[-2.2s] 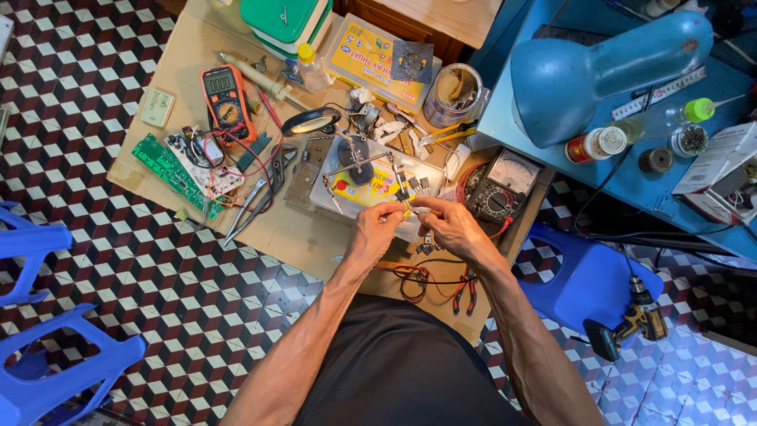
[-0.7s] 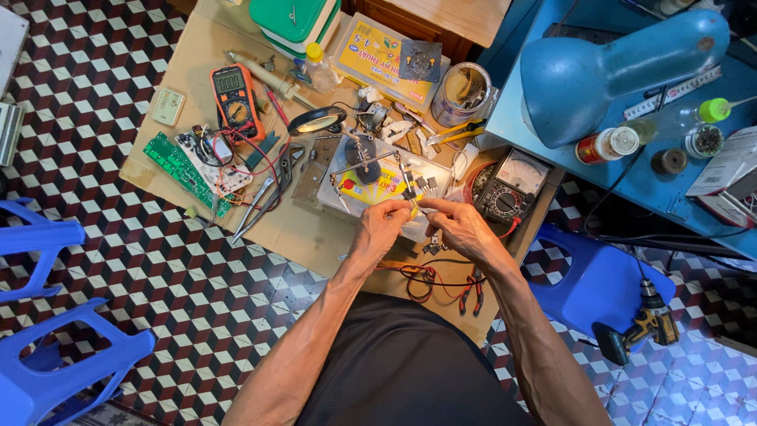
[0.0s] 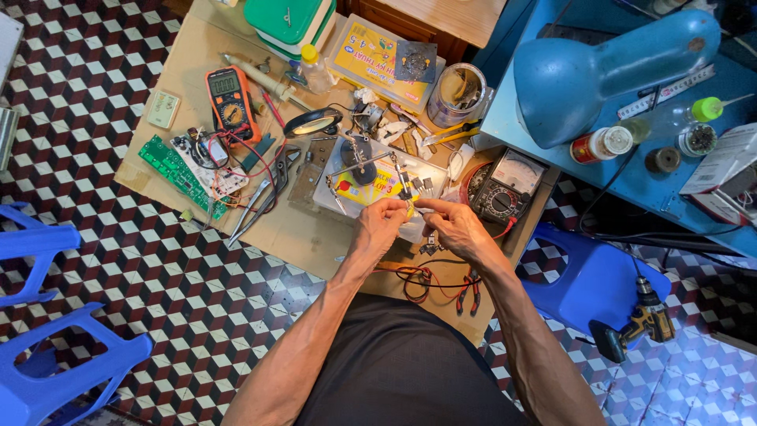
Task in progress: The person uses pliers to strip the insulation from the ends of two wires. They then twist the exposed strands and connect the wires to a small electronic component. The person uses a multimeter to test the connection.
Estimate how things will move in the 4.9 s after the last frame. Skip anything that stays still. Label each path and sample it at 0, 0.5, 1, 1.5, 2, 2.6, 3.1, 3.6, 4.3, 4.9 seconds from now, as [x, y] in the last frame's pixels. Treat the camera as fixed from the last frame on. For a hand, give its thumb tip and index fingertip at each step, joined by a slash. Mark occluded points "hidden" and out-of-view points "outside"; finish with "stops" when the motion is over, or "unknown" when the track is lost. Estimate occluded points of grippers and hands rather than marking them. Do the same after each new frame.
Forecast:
left hand: [403, 211]/[405, 206] [403, 211]/[405, 206] [418, 221]/[422, 217] [416, 220]/[420, 214] [417, 220]/[420, 212] [417, 221]/[420, 215] [417, 221]/[420, 216] [415, 222]/[420, 217] stops
right hand: [431, 217]/[416, 203] [431, 216]/[420, 203] [430, 205]/[418, 188] [425, 207]/[419, 188] [425, 207]/[418, 188] [427, 205]/[417, 190] [425, 208]/[416, 191] [426, 208]/[415, 192] stops

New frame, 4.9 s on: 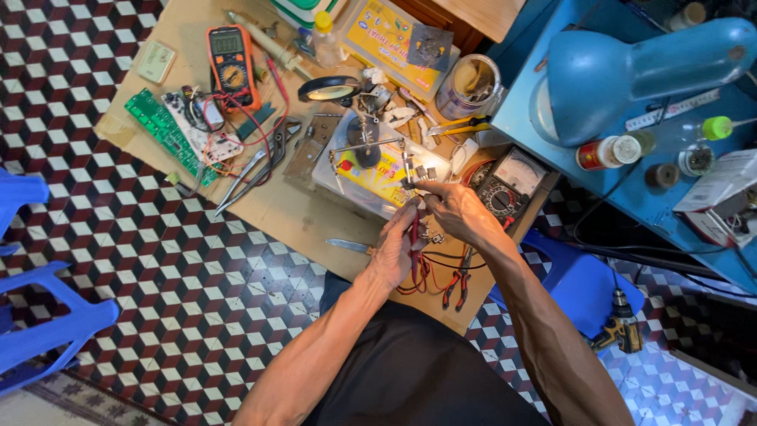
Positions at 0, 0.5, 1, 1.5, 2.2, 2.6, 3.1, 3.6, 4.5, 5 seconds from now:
red multimeter probe: [415, 234] [409, 235] [410, 234] [408, 232] [407, 233] [408, 234] [411, 252] [431, 247] [445, 256] [445, 256]
small black transistor: hidden hidden hidden hidden hidden hidden hidden [421, 233] [409, 178] [413, 193]
left hand: [412, 208]/[418, 200] [409, 210]/[415, 203] [408, 210]/[415, 203] [404, 209]/[411, 202] [403, 208]/[410, 203] [402, 208]/[410, 204] [407, 219]/[416, 217] [412, 240]/[410, 230] [398, 164]/[400, 174] [395, 161]/[396, 170]
right hand: [427, 195]/[416, 182] [422, 198]/[413, 182] [424, 196]/[410, 182] [422, 193]/[408, 178] [418, 195]/[408, 180] [420, 195]/[407, 181] [428, 195]/[424, 186] [421, 247]/[427, 237] [409, 186]/[399, 183] [417, 196]/[409, 199]

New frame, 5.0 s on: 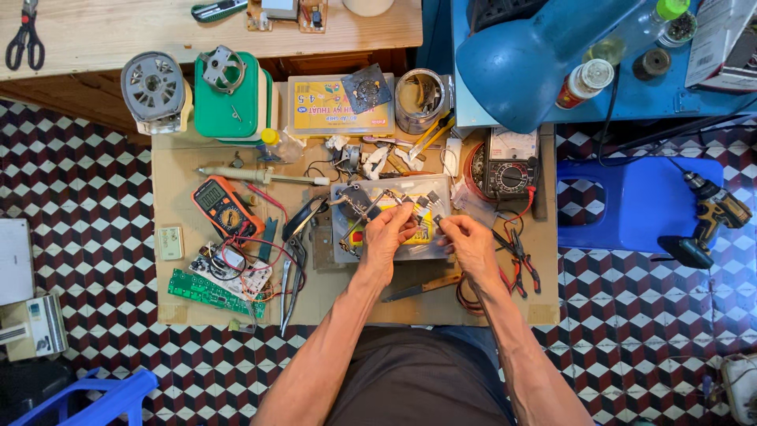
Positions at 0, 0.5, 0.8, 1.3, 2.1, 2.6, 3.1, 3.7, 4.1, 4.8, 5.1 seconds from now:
red and black needle-nose pliers: [522, 263] [522, 263] [522, 263] [522, 263] [522, 263] [515, 258] [511, 261] [537, 273] [492, 239] [483, 217] [483, 224]
small black transistor: [438, 220] [414, 206] [416, 215] [416, 215] [416, 215] hidden hidden hidden hidden hidden hidden
small black transistor: hidden hidden [476, 230] [475, 234] [479, 248] [447, 209] [440, 208] [438, 203] [422, 189] [431, 177] [431, 177]
left hand: [405, 206]/[411, 209] [427, 266]/[430, 260] [424, 275]/[428, 270] [413, 293]/[416, 289] [477, 245]/[477, 244] [438, 218]/[438, 199] [433, 212]/[434, 197] [424, 210]/[425, 192] [411, 201]/[412, 189] [421, 187]/[422, 175] [419, 185]/[423, 173]
right hand: [443, 221]/[438, 226] [419, 206]/[421, 207] [478, 230]/[477, 229] [465, 233]/[479, 238] [490, 265]/[485, 250] [510, 266]/[521, 257] [498, 267]/[506, 253] [532, 267]/[506, 260] [480, 251]/[472, 264] [482, 236]/[472, 224] [479, 241]/[469, 230]

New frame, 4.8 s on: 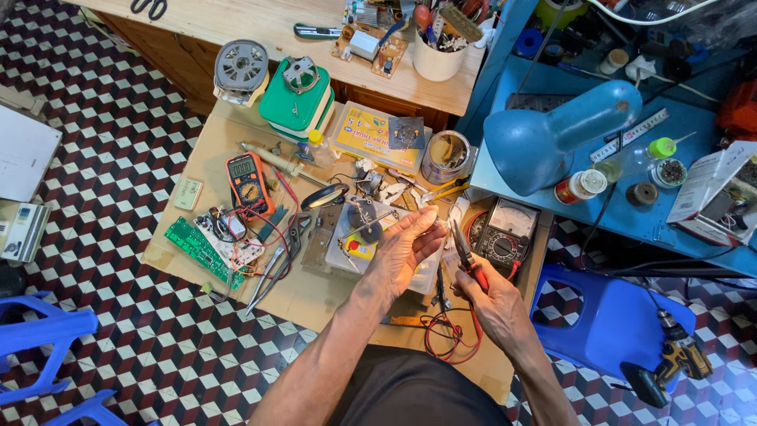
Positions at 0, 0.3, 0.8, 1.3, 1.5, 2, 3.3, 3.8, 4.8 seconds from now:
red and black needle-nose pliers: [468, 260] [467, 266] [452, 280] [457, 281] [457, 281] [464, 282] [474, 271] [476, 274] [477, 281]
small black transistor: [436, 213] [437, 213] [436, 216] [440, 220] [439, 221] [443, 221] [454, 231] [456, 234] [457, 242]
left hand: [426, 216]/[430, 210] [425, 215]/[431, 209] [429, 215]/[444, 207] [432, 222]/[447, 216] [432, 222]/[449, 217] [433, 221]/[442, 214] [440, 225]/[445, 223] [445, 230]/[450, 227] [448, 234]/[452, 233]
right hand: [462, 274]/[457, 264] [458, 277]/[454, 269] [451, 291]/[431, 291] [457, 288]/[438, 295] [458, 291]/[438, 295] [461, 288]/[446, 288] [466, 284]/[461, 283] [465, 287]/[461, 282] [466, 291]/[465, 291]

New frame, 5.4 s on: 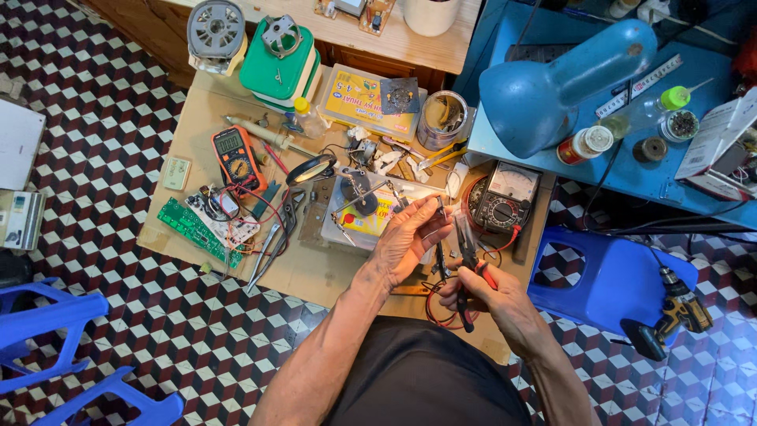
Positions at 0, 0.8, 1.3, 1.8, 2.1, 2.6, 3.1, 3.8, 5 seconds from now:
red and black needle-nose pliers: [471, 263] [460, 259] [459, 260] [460, 260] [462, 264] [453, 260] [444, 258] [445, 259] [454, 259]
right hand: [467, 268]/[452, 273] [457, 264]/[439, 268] [459, 266]/[440, 270] [459, 265]/[442, 271] [460, 266]/[445, 277] [448, 266]/[440, 286] [444, 270]/[426, 279] [445, 266]/[432, 280] [445, 269]/[439, 278]

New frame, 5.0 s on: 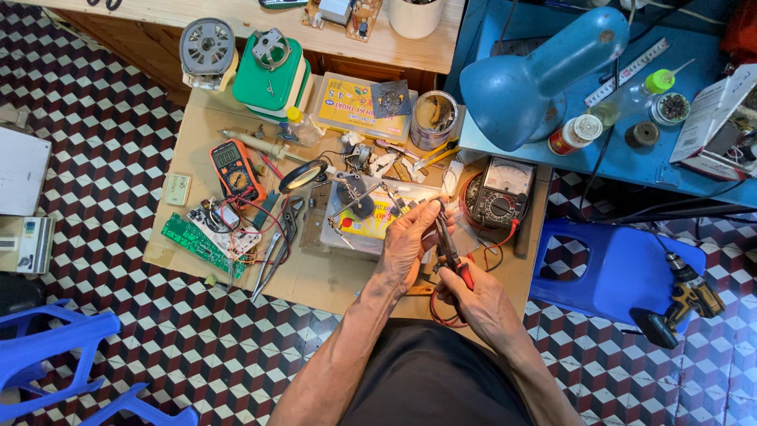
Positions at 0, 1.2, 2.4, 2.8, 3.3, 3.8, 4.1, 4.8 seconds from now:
right hand: [445, 268]/[440, 278] [459, 267]/[460, 265] [454, 266]/[453, 270] stops

